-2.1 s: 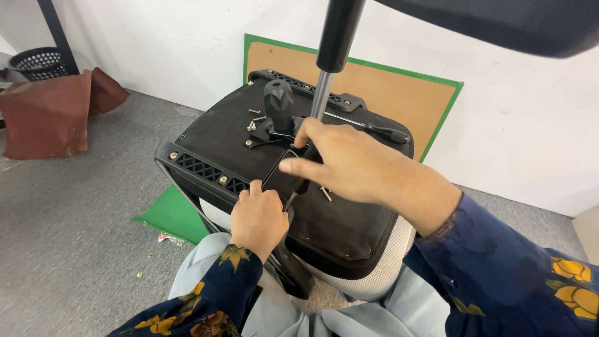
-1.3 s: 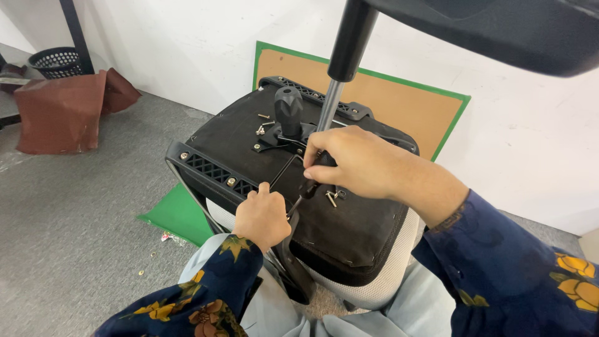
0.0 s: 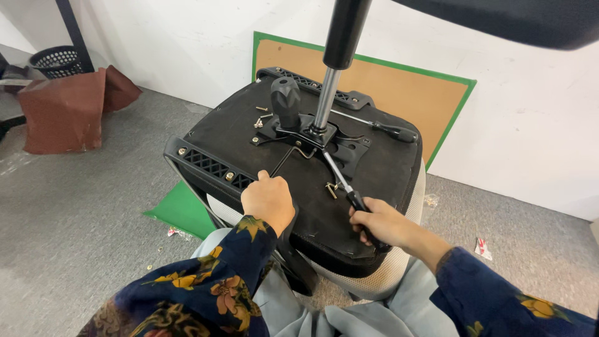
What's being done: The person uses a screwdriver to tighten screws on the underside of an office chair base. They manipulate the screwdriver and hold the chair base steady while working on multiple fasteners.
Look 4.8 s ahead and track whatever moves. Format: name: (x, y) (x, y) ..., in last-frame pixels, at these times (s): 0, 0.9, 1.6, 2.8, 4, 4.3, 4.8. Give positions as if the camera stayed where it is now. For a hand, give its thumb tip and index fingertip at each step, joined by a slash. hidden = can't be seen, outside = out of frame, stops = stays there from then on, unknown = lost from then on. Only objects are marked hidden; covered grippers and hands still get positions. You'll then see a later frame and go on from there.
black-handled screwdriver: (351, 194) (331, 196) (313, 183) (294, 178) (322, 162) (305, 175) (296, 178)
left hand: (281, 202)/(276, 197) (290, 219)/(270, 169) (286, 219)/(267, 183) (275, 213)/(268, 188) (283, 228)/(272, 207) (275, 216)/(269, 207) (274, 215)/(269, 208)
right hand: (355, 218)/(353, 220) (315, 216)/(327, 220) (292, 208)/(308, 204) (291, 209)/(295, 196) (331, 145)/(342, 116) (306, 164)/(319, 137) (294, 170)/(303, 141)

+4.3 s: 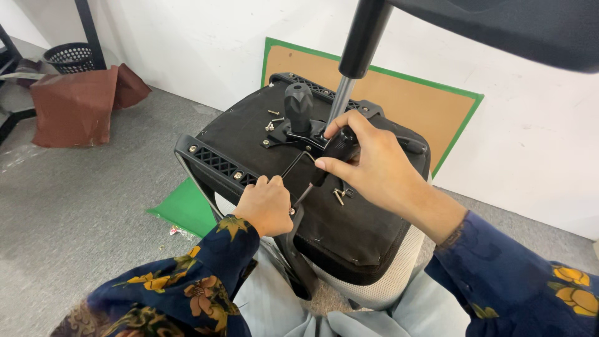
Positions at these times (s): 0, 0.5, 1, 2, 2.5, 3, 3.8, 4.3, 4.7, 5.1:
black-handled screwdriver: (319, 176) (310, 179) (299, 175) (309, 179) (308, 180) (313, 180) (309, 181) (304, 181) (309, 183) (315, 183)
right hand: (321, 166)/(334, 140) (310, 170)/(319, 143) (307, 169)/(286, 139) (310, 165)/(311, 152) (317, 166)/(317, 160) (320, 161)/(317, 152) (310, 180)/(296, 150) (306, 184)/(286, 146) (320, 182)/(310, 168) (320, 159)/(337, 161)

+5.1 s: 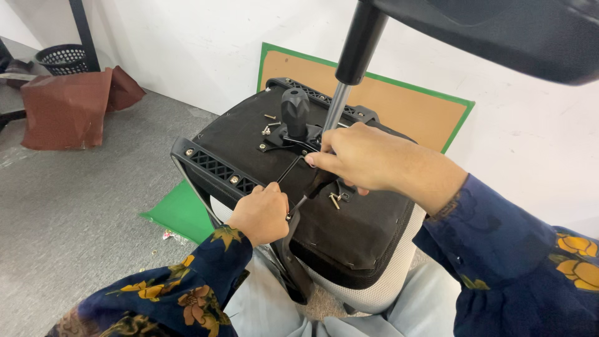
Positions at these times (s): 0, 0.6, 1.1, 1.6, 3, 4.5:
black-handled screwdriver: (313, 188) (362, 215) (330, 201) (334, 198) stops
left hand: (279, 217)/(282, 215) (290, 213)/(293, 193) (294, 216)/(262, 182) (276, 215)/(266, 191) stops
right hand: (317, 165)/(334, 166) (376, 242)/(373, 223) (336, 218)/(339, 198) (293, 214)/(296, 202) (297, 211)/(292, 205) (292, 216)/(291, 209)

